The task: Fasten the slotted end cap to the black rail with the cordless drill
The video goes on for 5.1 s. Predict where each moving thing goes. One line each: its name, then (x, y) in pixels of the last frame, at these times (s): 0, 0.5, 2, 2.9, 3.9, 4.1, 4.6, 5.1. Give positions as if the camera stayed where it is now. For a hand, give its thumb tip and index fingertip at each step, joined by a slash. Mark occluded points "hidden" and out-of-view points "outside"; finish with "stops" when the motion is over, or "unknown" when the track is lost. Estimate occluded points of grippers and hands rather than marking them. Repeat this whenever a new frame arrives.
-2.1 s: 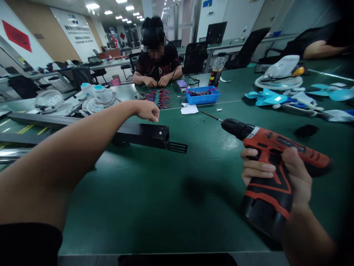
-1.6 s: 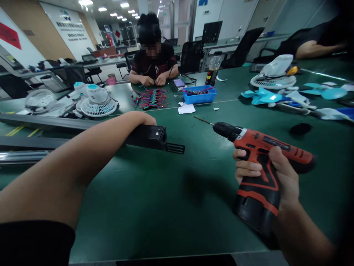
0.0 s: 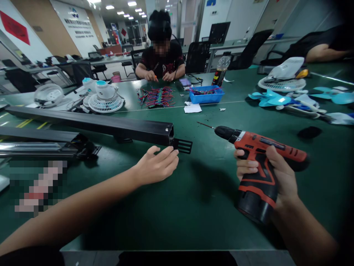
red and black cordless drill: (263, 156) (262, 156) (267, 158) (251, 166) (250, 166) (249, 166) stops
left hand: (174, 162)/(174, 160) (176, 166)/(176, 156) (151, 131)/(145, 149) (131, 124)/(140, 128) (130, 123)/(141, 126) stops
right hand: (264, 147)/(249, 146) (262, 146)/(245, 146) (267, 156)/(241, 155) (247, 163)/(229, 174) (245, 161)/(229, 173) (244, 162)/(228, 174) (243, 158)/(231, 174) (246, 163)/(222, 172)

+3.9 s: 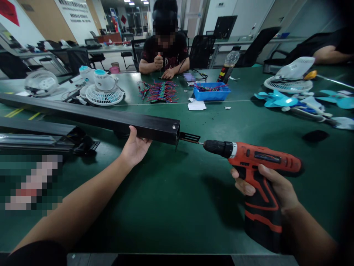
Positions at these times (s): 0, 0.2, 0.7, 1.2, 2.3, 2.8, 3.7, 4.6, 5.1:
left hand: (131, 117)/(142, 122) (131, 118)/(143, 122) (132, 118)/(142, 120) (133, 118)/(142, 120) (130, 122)/(143, 118) stops
right hand: (253, 163)/(234, 175) (254, 165)/(233, 175) (253, 160)/(237, 176) (256, 166)/(227, 174) (255, 164)/(232, 162) (255, 164)/(234, 163) (256, 164)/(233, 166) (255, 166)/(235, 170) (254, 167)/(226, 173)

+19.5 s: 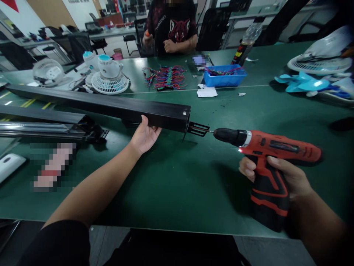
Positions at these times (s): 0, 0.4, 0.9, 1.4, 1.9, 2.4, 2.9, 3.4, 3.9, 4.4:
right hand: (261, 156)/(254, 165) (262, 156)/(254, 167) (263, 156)/(253, 163) (263, 156)/(252, 162) (263, 158)/(250, 162) (262, 157)/(252, 164) (260, 155)/(252, 165) (259, 155)/(252, 163) (255, 160)/(235, 157) (251, 160)/(236, 154)

